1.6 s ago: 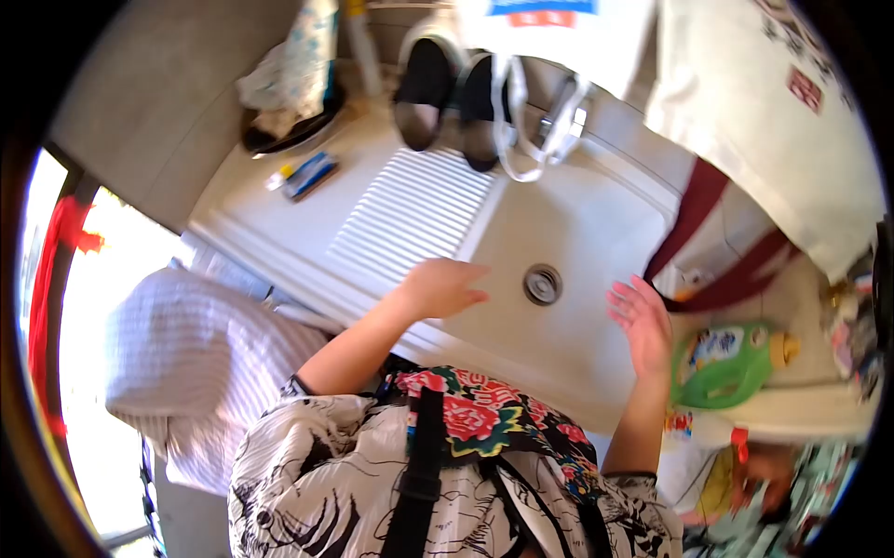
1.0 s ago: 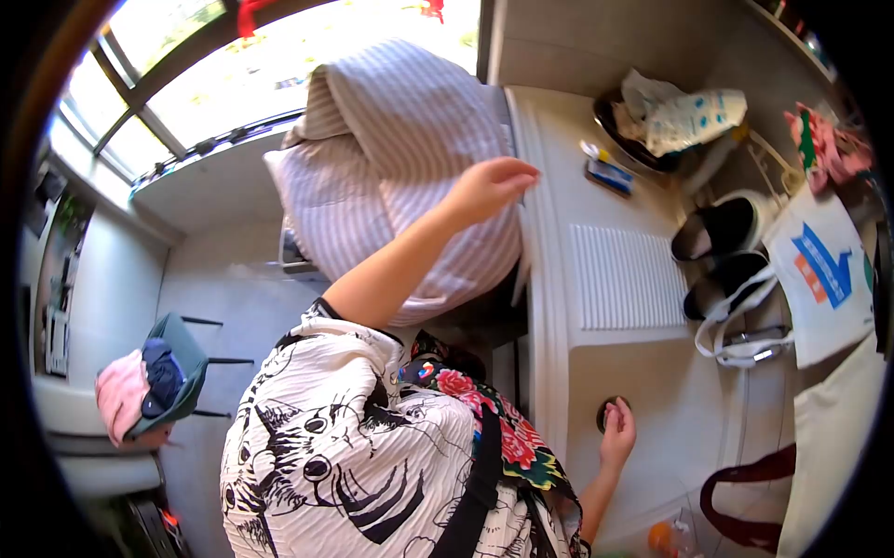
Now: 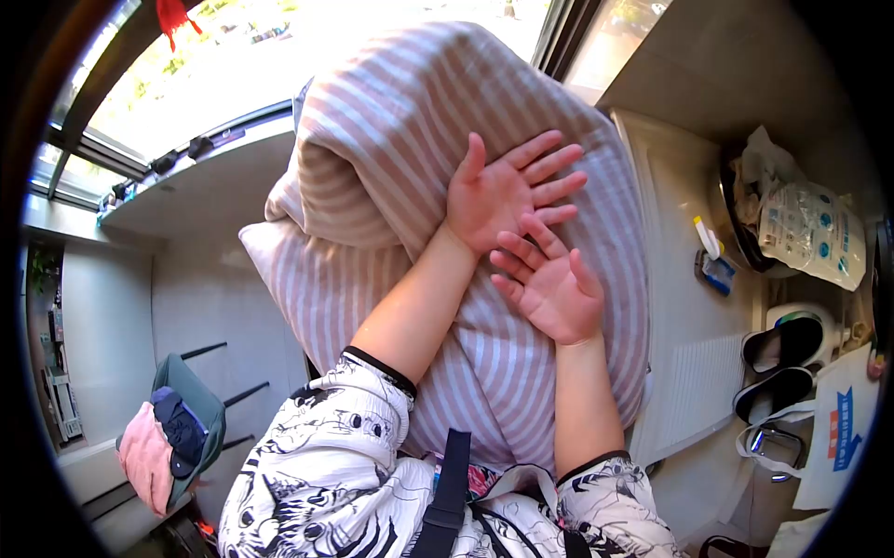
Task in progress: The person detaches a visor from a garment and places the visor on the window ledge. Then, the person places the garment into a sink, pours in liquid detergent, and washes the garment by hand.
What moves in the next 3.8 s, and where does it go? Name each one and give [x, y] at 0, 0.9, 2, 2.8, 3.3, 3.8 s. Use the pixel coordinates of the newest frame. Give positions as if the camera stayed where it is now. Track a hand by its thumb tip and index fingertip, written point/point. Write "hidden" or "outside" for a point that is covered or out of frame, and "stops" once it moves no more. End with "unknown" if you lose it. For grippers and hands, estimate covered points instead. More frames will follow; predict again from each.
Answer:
left hand: [472, 129]/[560, 132] [623, 190]/[627, 184] [459, 349]/[479, 306] [275, 487]/[274, 478] [280, 533]/[282, 528] [254, 538]/[255, 534]
right hand: [581, 244]/[529, 213] [555, 278]/[537, 262] [542, 435]/[498, 397] [536, 397]/[555, 374] [297, 353]/[285, 337] [179, 437]/[182, 433]

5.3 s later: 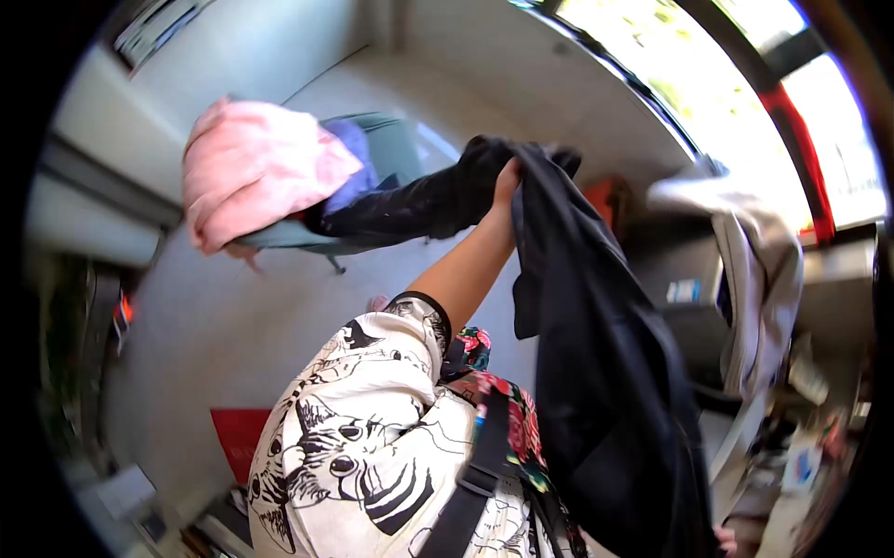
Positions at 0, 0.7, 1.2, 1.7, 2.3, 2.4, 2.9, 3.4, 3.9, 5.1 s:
dark hooded garment: [573, 286] [677, 468] outside [620, 532] [653, 480] [664, 456] [654, 480] [658, 488] [645, 496] [666, 487]
black visor with snaps: hidden [517, 549] outside outside [752, 410] [751, 384] [732, 405] [728, 438] [734, 418] [752, 413]
left hand: [519, 148]/[539, 151] [826, 479]/[829, 456] unknown
right hand: outside/[715, 548] outside outside outside [767, 464]/[770, 455] [735, 459]/[740, 455] [745, 440]/[742, 429] [740, 460]/[744, 456] [713, 471]/[711, 468] [724, 454]/[729, 458]

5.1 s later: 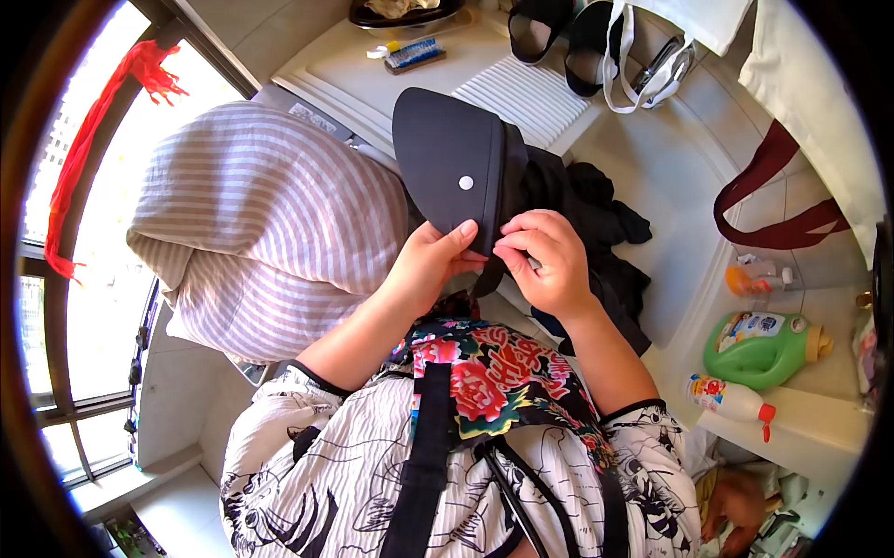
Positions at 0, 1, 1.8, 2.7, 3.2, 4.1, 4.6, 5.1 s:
dark hooded garment: [590, 230] [542, 236] [533, 236] [516, 246] [525, 233] [509, 245] [511, 236] [535, 266]
black visor with snaps: [447, 160] [400, 212] [366, 172] [360, 221] [144, 300] [124, 317] [132, 351] [130, 314]
left hand: [467, 216]/[479, 218] [374, 326]/[380, 310] [331, 206]/[311, 154] [450, 121]/[432, 88] [92, 379]/[95, 364] [106, 379]/[108, 372] [112, 369]/[112, 367] [110, 343]/[112, 342]
right hand: [499, 246]/[507, 241] [489, 139]/[494, 141] [453, 159]/[462, 160] [477, 188]/[482, 183] [497, 220]/[502, 200] [370, 225]/[373, 203] [374, 237]/[378, 219] [310, 289]/[321, 278]

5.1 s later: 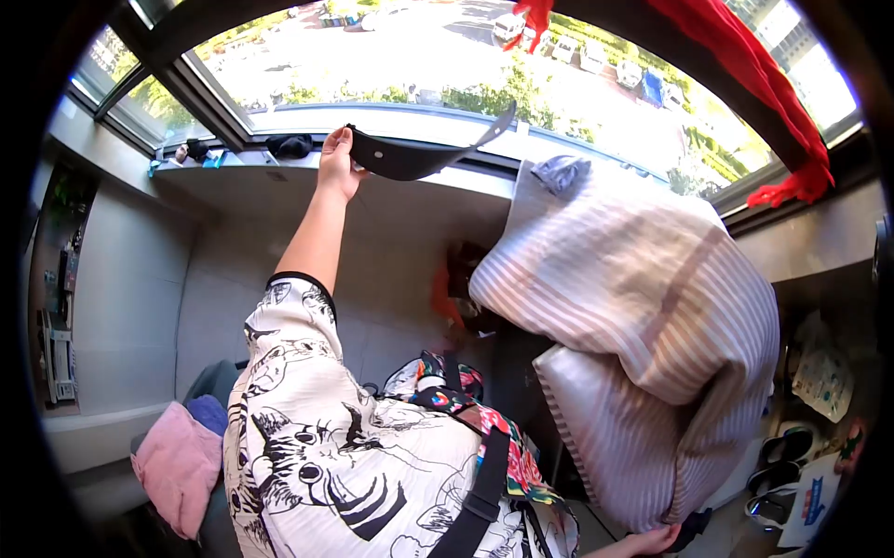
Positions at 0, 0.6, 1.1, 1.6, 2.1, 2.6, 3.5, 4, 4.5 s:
dark hooded garment: [690, 531] [690, 531] [690, 531] [690, 531] [690, 531] [690, 531] outside [695, 550] [729, 451]
black visor with snaps: [423, 153] [438, 160] [441, 160] [454, 175] [454, 175] [454, 175] [454, 175] [454, 175] hidden
left hand: [346, 126]/[345, 125] [375, 116]/[375, 121] [385, 123]/[370, 132] [431, 169]/[433, 155] [686, 415]/[705, 392] outside outside [706, 547]/[711, 543] [771, 467]/[780, 453]
right hand: [671, 522]/[676, 521] [646, 526]/[656, 525] [640, 520]/[648, 520] [618, 532]/[626, 532] outside outside outside outside/[727, 557] [677, 538]/[682, 538]

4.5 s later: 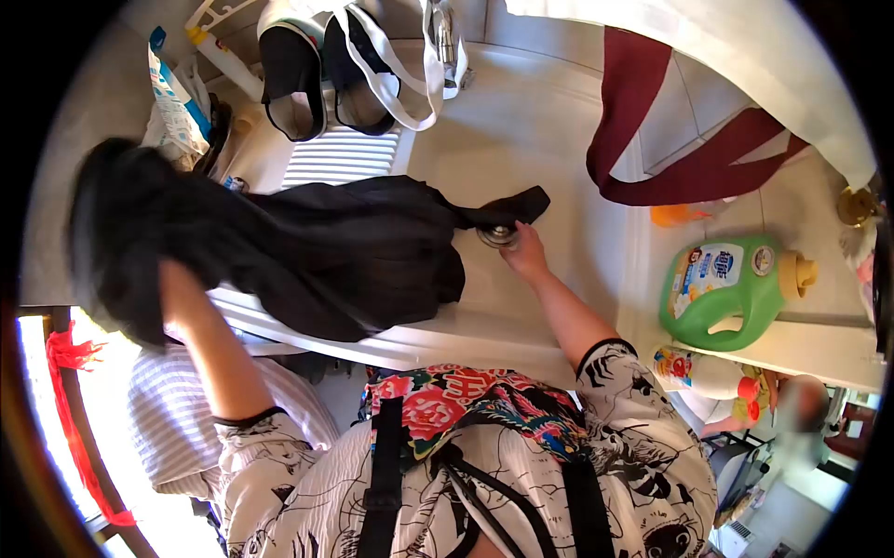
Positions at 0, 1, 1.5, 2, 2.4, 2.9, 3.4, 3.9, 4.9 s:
dark hooded garment: [286, 251] [380, 250] [372, 249] [370, 250] [452, 229] [482, 257] stops
left hand: [213, 244]/[193, 238] [356, 255]/[349, 223] [357, 254]/[350, 221] [357, 252]/[351, 222] [501, 243]/[496, 224] [412, 253]/[428, 233] [406, 258]/[405, 236] [447, 313]/[448, 294] [448, 309]/[447, 297]
right hand: [502, 246]/[517, 221] [494, 263]/[496, 238] [445, 97]/[453, 61] [474, 111]/[484, 76] [510, 229]/[472, 237] [563, 239]/[563, 233] [532, 244]/[531, 226] [693, 335]/[720, 323] [732, 369]/[766, 389]

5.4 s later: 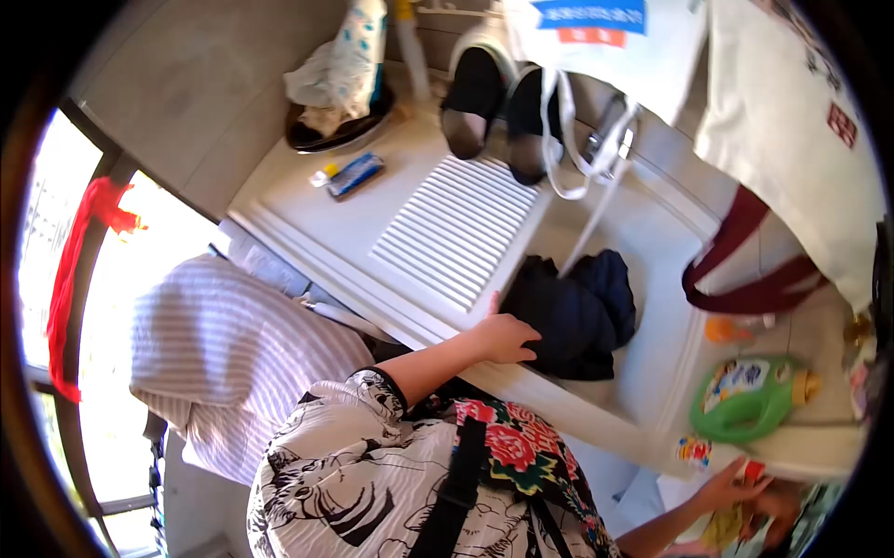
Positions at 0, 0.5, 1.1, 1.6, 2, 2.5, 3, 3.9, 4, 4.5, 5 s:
white bottle with red cap: [719, 459] [717, 462] [728, 472] [746, 506] [766, 499] [744, 446] [713, 454] [759, 459] [758, 458] [750, 474] outside
white plastic bag: [310, 78] [310, 78] [308, 72] [224, 50] [389, 60] [616, 390] [617, 498] [646, 546] [675, 555] outside outside
left hand: [532, 345]/[532, 332] [374, 93]/[378, 87] [312, 72]/[311, 78] [225, 52]/[212, 51] [296, 99]/[296, 79] [569, 378]/[573, 346] [604, 510]/[630, 477] [687, 553]/[737, 499] outside/[741, 503] [694, 541]/[750, 511] outside/[753, 555]
right hand: [749, 455]/[772, 471] [746, 455]/[762, 465] [704, 447]/[715, 458] [724, 474]/[735, 485] [749, 482]/[755, 477] [702, 492]/[741, 447] [661, 525]/[702, 482] outside/[732, 506] outside/[742, 528] outside unknown

